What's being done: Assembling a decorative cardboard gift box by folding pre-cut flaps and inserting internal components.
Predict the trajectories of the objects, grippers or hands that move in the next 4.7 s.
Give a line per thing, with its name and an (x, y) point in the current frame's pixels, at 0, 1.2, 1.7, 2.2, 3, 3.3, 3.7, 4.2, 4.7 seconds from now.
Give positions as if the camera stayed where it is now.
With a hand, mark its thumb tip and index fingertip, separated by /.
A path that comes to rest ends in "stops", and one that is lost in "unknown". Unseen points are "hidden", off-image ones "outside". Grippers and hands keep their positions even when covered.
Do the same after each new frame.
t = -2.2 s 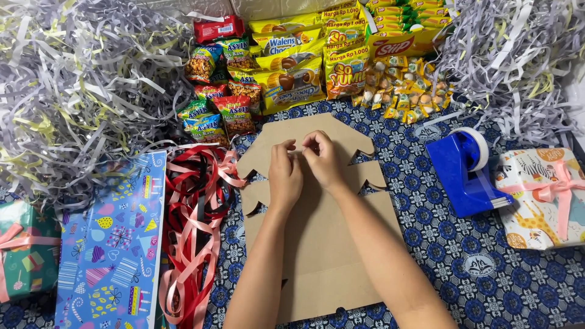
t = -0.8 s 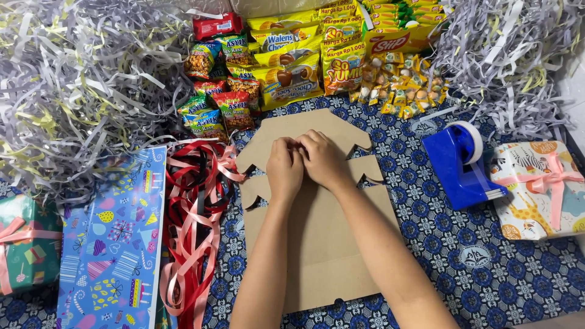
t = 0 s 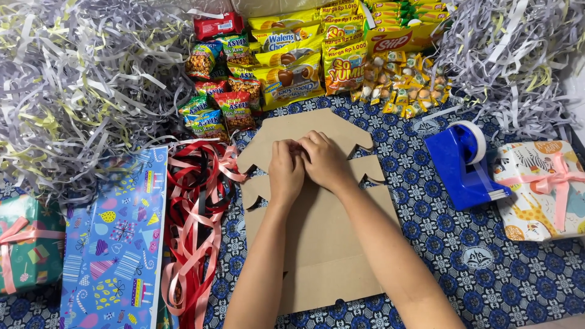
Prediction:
brown die-cut cardboard box blank with red outside: (316, 207) (316, 207) (316, 207) (316, 207) (313, 203) (314, 202) (311, 194) stops
left hand: (296, 155)/(296, 146) (297, 152)/(297, 147) (297, 155)/(298, 147) (270, 149)/(272, 142) (286, 220)/(289, 231) (283, 242)/(287, 239) (285, 241)/(289, 237) (280, 240)/(307, 238) (290, 244)/(306, 238)
right hand: (303, 152)/(299, 147) (306, 156)/(299, 149) (315, 142)/(310, 136) (335, 264)/(327, 242) (344, 275)/(338, 268) (340, 245)/(350, 245) (343, 227)/(352, 213) (357, 246)/(394, 210) (357, 246)/(377, 206)

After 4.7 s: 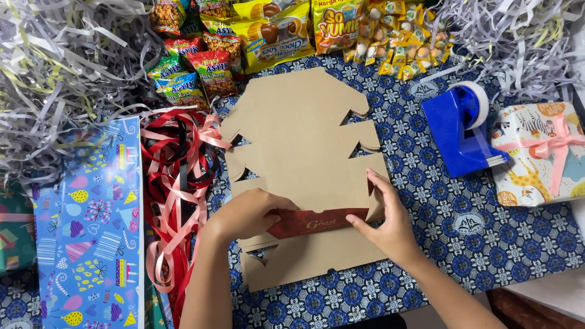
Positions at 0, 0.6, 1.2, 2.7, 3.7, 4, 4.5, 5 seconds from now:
left hand: (279, 219)/(296, 211) (280, 222)/(297, 217) (275, 232)/(267, 209) (310, 238)/(277, 191) (343, 231)/(365, 219) (345, 234)/(366, 225) (375, 225)/(354, 198) (377, 225)/(357, 190)
right hand: (350, 217)/(371, 176) (350, 218)/(363, 184) (352, 220)/(355, 189) (352, 227)/(355, 186) (389, 194)/(391, 161) (367, 188)/(362, 160) (361, 177)/(356, 161) (364, 177)/(358, 164)

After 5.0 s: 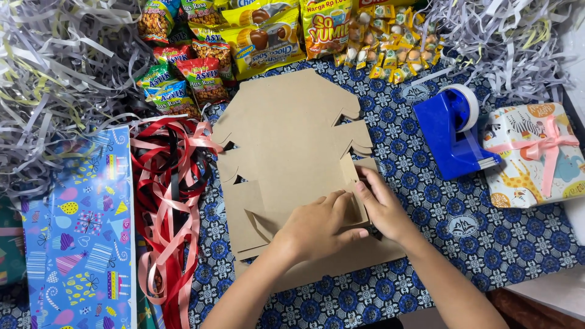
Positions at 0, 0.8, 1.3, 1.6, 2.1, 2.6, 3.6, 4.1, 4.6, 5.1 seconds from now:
left hand: (368, 231)/(349, 195) (336, 209)/(357, 170) (342, 208)/(359, 168) (339, 209)/(357, 168) (341, 214)/(359, 169) (338, 214)/(358, 171) (347, 181)/(352, 181) (347, 179)/(354, 182) (342, 180)/(353, 180) (341, 180)/(355, 179)
right hand: (355, 182)/(350, 169) (360, 199)/(361, 190) (357, 204)/(364, 194) (363, 197)/(364, 191) (363, 200)/(361, 200) (366, 201)/(357, 191) (366, 203)/(361, 198) (369, 207)/(365, 202) (376, 210)/(368, 204) (372, 209)/(364, 199)

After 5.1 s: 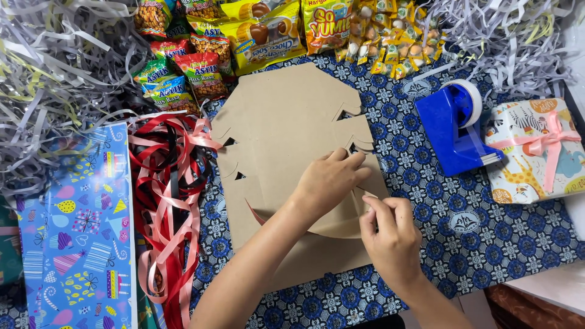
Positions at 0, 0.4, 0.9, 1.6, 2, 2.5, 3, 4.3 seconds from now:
left hand: (344, 176)/(357, 176) (345, 178)/(357, 176) (334, 182)/(349, 174) (350, 192)/(362, 142) (371, 226)/(348, 180) (357, 214)/(358, 186) (352, 211)/(356, 192) (364, 213)/(352, 210)
right hand: (376, 206)/(368, 196) (368, 191)/(363, 190) (352, 190)/(360, 183) (345, 188)/(360, 181) (373, 168)/(363, 141) (374, 161)/(362, 147) (381, 161)/(365, 145) (364, 170)/(355, 148)

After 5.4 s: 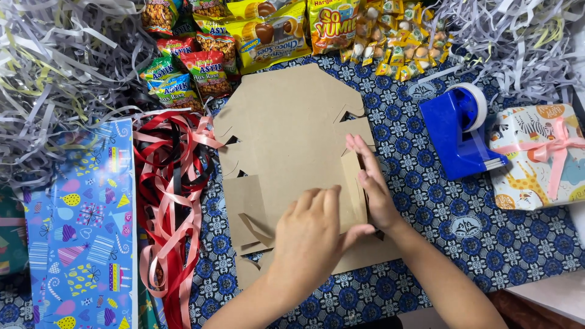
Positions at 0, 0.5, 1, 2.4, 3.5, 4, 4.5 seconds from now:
left hand: (375, 228)/(334, 192) (222, 199)/(203, 184) (230, 208)/(224, 193) (264, 204)/(265, 199) (277, 199)/(269, 189) (290, 200)/(292, 176) (281, 186)/(271, 181)
right hand: (360, 171)/(355, 137) (361, 177)/(360, 156) (314, 214)/(316, 187) (276, 225)/(274, 201) (298, 244)/(309, 238) (296, 234)/(296, 226) (295, 230)/(283, 213)

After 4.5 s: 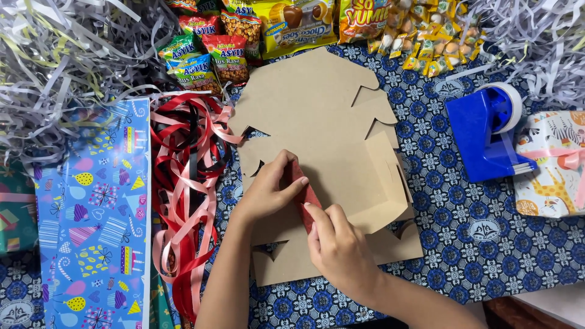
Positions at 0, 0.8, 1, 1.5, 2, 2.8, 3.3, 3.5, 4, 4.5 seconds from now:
left hand: (306, 178)/(295, 172) (306, 183)/(296, 174) (306, 181)/(298, 174) (298, 178)/(290, 180) (296, 177)/(289, 179) (294, 157)/(304, 172) (275, 155)/(291, 150) (271, 175)/(264, 153) (307, 181)/(289, 139) (381, 167)/(407, 160)
right hand: (319, 224)/(309, 206) (318, 221)/(310, 201) (312, 216)/(305, 199) (306, 207)/(307, 202) (315, 234)/(319, 226) (306, 223)/(308, 211) (337, 212)/(328, 183) (321, 213)/(312, 180) (368, 205)/(373, 190) (401, 193)/(403, 185)

